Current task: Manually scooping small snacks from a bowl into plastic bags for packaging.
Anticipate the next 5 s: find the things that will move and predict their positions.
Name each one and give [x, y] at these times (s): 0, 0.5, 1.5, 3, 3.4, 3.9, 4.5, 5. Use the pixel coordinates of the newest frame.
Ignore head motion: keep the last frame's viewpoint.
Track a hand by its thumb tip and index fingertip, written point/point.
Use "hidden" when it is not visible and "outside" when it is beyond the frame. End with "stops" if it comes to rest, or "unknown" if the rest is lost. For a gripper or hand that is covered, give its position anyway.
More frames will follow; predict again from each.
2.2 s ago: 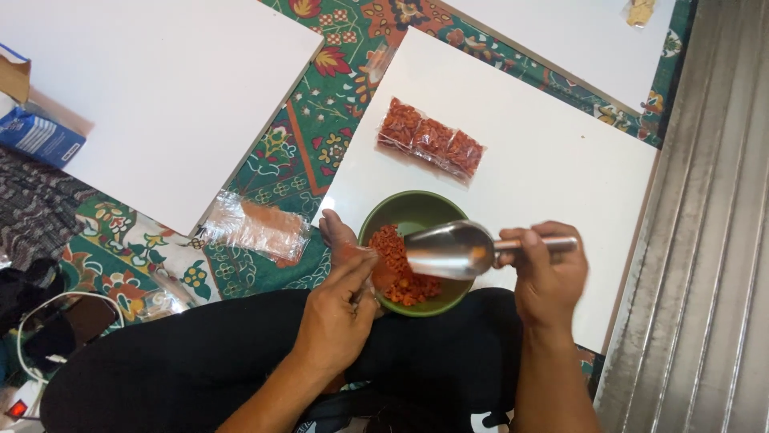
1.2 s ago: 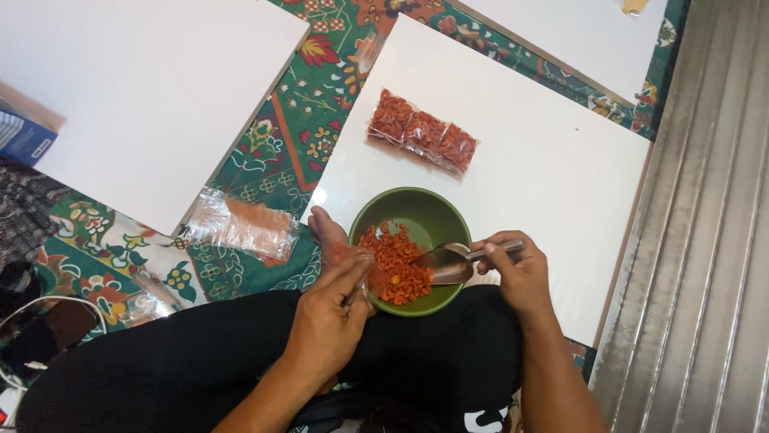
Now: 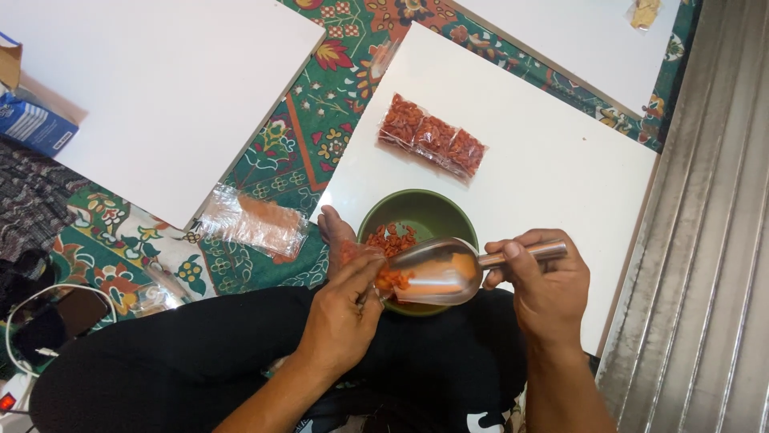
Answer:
metal scoop: [449, 269] [449, 236] [452, 259] [451, 241] [444, 238] [438, 243] stops
small clear plastic snack bag: [368, 272] [367, 271] [353, 266] [349, 255] [346, 237] [386, 268] [379, 318] [377, 322]
left hand: [372, 298]/[379, 260] [361, 295]/[372, 252] [342, 288]/[355, 247] [324, 270]/[337, 231] [338, 248]/[338, 203] [370, 293]/[369, 244] [360, 349]/[368, 327] [359, 359]/[371, 321]
right hand: [514, 246]/[520, 243] [479, 229]/[482, 220] [494, 233]/[492, 230] [498, 222]/[500, 222] [509, 230]/[541, 218] [383, 302]/[394, 265] [374, 358]/[378, 327] [385, 339]/[379, 313]

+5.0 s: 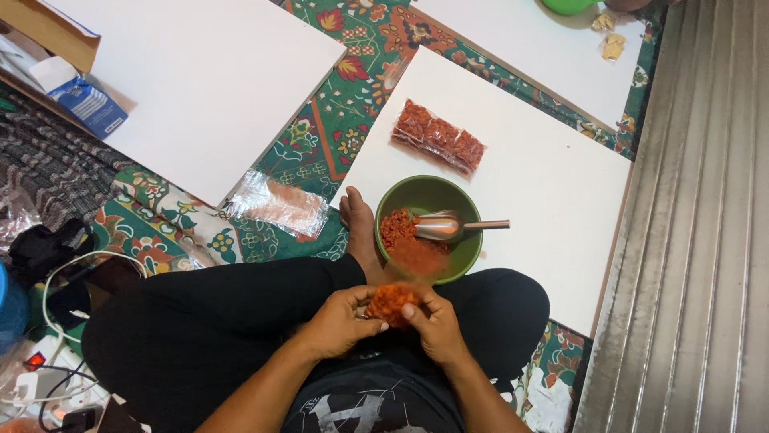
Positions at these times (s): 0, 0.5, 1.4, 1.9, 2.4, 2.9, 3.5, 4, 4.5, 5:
small clear plastic snack bag: [395, 296] [395, 299] [391, 307] [393, 302] [383, 293] [383, 288] [386, 292] [475, 299] [515, 328] [513, 328]
left hand: [380, 330]/[389, 297] [384, 326]/[392, 300] [388, 302]/[393, 300] [388, 308]/[393, 298] [379, 298]/[383, 290] [371, 266]/[381, 284] [377, 291]/[381, 286] [448, 304]/[453, 299] [373, 202]/[395, 210] [367, 197]/[402, 208]
right hand: [404, 308]/[397, 289] [418, 293]/[401, 289] [411, 287]/[403, 284] [416, 284]/[406, 280] [385, 303]/[390, 290] [389, 296]/[391, 289] [401, 290]/[398, 289] [486, 321]/[480, 318] [523, 355]/[518, 348] [526, 353]/[525, 345]

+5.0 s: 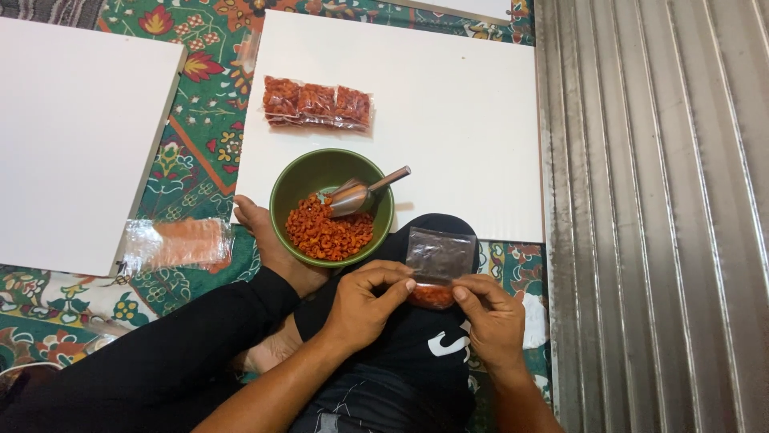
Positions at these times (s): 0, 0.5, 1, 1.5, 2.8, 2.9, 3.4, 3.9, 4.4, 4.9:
small clear plastic snack bag: [436, 274] [435, 286] [435, 288] [430, 301] [429, 324] [428, 321] [394, 297] [380, 290] [375, 262] [433, 135]
right hand: [457, 293]/[454, 286] [455, 315]/[464, 287] [457, 316]/[448, 303] [442, 342]/[441, 307] [433, 341]/[437, 316] [431, 343]/[437, 315] [422, 294]/[411, 293] [391, 306]/[385, 293] [383, 284]/[379, 268] [442, 145]/[441, 138]

